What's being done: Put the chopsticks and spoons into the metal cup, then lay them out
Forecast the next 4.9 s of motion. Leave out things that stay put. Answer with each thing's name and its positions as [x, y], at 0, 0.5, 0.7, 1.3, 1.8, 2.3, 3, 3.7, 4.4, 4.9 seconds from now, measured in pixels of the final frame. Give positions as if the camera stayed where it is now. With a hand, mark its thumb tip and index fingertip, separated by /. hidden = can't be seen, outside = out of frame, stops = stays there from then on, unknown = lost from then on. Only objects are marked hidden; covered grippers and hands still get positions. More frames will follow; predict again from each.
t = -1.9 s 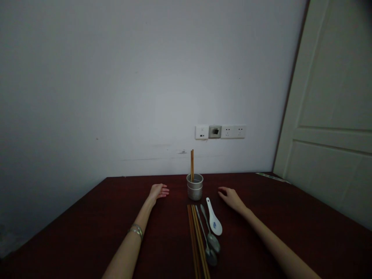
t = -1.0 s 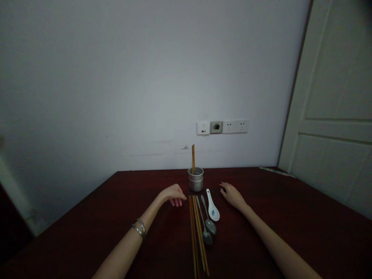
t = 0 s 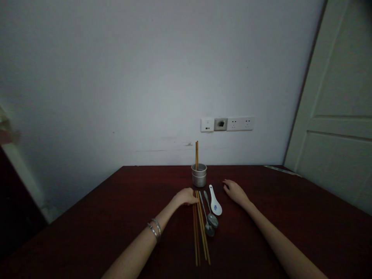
reddish-brown pair of chopsticks: [195, 225] [195, 225] [195, 225] [192, 223] [199, 194] [206, 183] [209, 180] [208, 181] [207, 183] [205, 184]
left hand: [197, 202]/[192, 206] [198, 201]/[194, 199] [197, 201]/[194, 199] [197, 196]/[193, 196] [201, 169]/[196, 173] [208, 161]/[203, 163] [212, 159]/[207, 160] [208, 158]/[209, 157] [209, 159]/[209, 159] [210, 157]/[210, 161]
right hand: [225, 186]/[222, 182] [224, 186]/[222, 182] [225, 186]/[222, 182] [225, 186]/[222, 182] [226, 176]/[224, 174] [207, 174]/[202, 169] [208, 168]/[201, 167] [208, 172]/[200, 168] [207, 173]/[200, 172] [205, 175]/[198, 175]

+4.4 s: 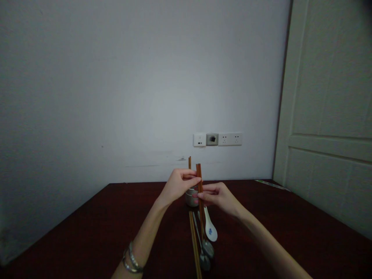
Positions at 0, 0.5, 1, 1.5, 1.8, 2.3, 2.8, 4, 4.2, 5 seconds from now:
left hand: [202, 180]/[203, 179] [203, 178]/[203, 181] [202, 178]/[203, 179] [203, 178]/[204, 182] [202, 179]/[204, 184] [205, 180]/[208, 181] [206, 182]/[208, 186] [205, 183]/[207, 186] [205, 183]/[207, 185] [203, 176]/[204, 180]
right hand: [201, 196]/[193, 194] [199, 198]/[192, 197] [198, 199]/[191, 198] [197, 200]/[191, 199] [207, 193]/[199, 187] [207, 174]/[202, 170] [203, 177]/[199, 167] [206, 176]/[201, 166] [207, 175]/[203, 167] [197, 197]/[188, 199]

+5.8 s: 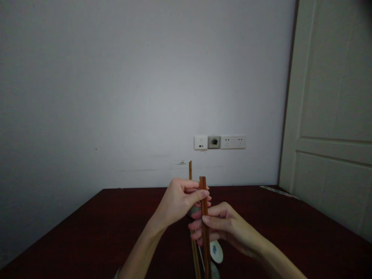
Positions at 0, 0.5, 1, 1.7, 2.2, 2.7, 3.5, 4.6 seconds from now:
reddish-brown pair of chopsticks: [205, 227] [205, 228] [201, 224] [203, 227] [203, 229] [202, 189] [196, 178] [194, 184]
left hand: [209, 191]/[211, 195] [209, 192]/[211, 197] [205, 186]/[205, 191] [208, 190]/[209, 194] [206, 193]/[208, 191] [169, 170]/[173, 171] [158, 194]/[160, 195] [160, 196]/[162, 197]
right hand: [204, 220]/[194, 222] [204, 222]/[194, 224] [202, 211]/[196, 206] [203, 212]/[200, 212] [202, 213]/[200, 212] [203, 179]/[202, 180] [194, 169]/[196, 169] [193, 178]/[194, 178]

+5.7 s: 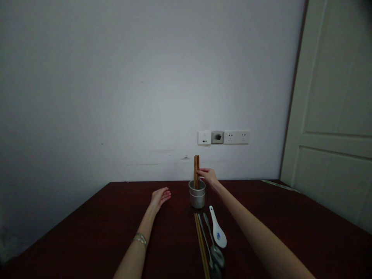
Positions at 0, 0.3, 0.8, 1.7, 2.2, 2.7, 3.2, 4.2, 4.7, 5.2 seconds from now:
light bamboo pair of chopsticks: [202, 247] [202, 247] [202, 247] [202, 247] [202, 247] [202, 247] [202, 247] [202, 247] [202, 247] [201, 255]
left hand: [167, 188]/[168, 189] [168, 189]/[168, 189] [167, 189]/[168, 189] [168, 189]/[168, 189] [168, 190]/[168, 190] [168, 190]/[168, 190] [170, 190]/[170, 190] [185, 226]/[183, 228] [201, 232]/[196, 235] [203, 234]/[198, 235]
right hand: [198, 171]/[198, 171] [198, 173]/[197, 172] [197, 176]/[196, 172] [192, 169]/[193, 168] [193, 168]/[193, 168] [195, 171]/[195, 170] [227, 202]/[225, 198] [231, 213]/[229, 207] [232, 213]/[229, 207] unknown

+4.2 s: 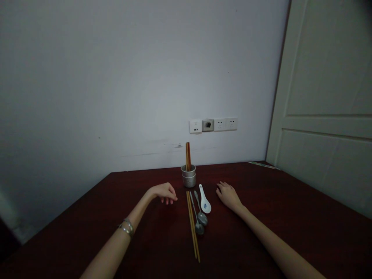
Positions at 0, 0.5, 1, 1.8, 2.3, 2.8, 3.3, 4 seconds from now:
light bamboo pair of chopsticks: [192, 224] [192, 224] [193, 223] [193, 225] [190, 207] [194, 194] stops
left hand: [177, 200]/[175, 202] [191, 204]/[186, 206] [192, 206]/[188, 206] [192, 202]/[190, 202] [190, 183]/[187, 185] [192, 169]/[189, 171] [194, 168]/[191, 169] [192, 163]/[194, 166]

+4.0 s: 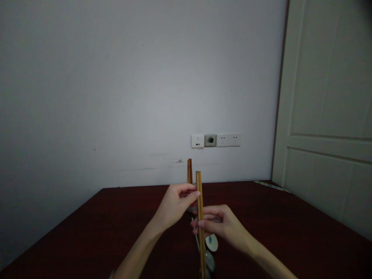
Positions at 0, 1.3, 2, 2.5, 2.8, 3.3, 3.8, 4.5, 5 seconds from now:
light bamboo pair of chopsticks: [201, 222] [199, 225] [201, 227] [202, 225] [201, 225] [202, 227] [201, 229] [197, 221] [191, 213]
left hand: [200, 192]/[201, 194] [206, 196]/[204, 201] [209, 200]/[209, 201] [208, 202]/[209, 203] [208, 202]/[209, 205] [209, 202]/[209, 205] [209, 202]/[208, 204] [202, 194]/[202, 195] [195, 187]/[194, 190]
right hand: [200, 223]/[193, 216] [202, 227]/[194, 212] [203, 185]/[199, 180] [203, 186]/[198, 181] [203, 186]/[198, 181] [203, 189]/[198, 179] [203, 187]/[199, 181] [204, 189]/[197, 185] [189, 208]/[187, 204]

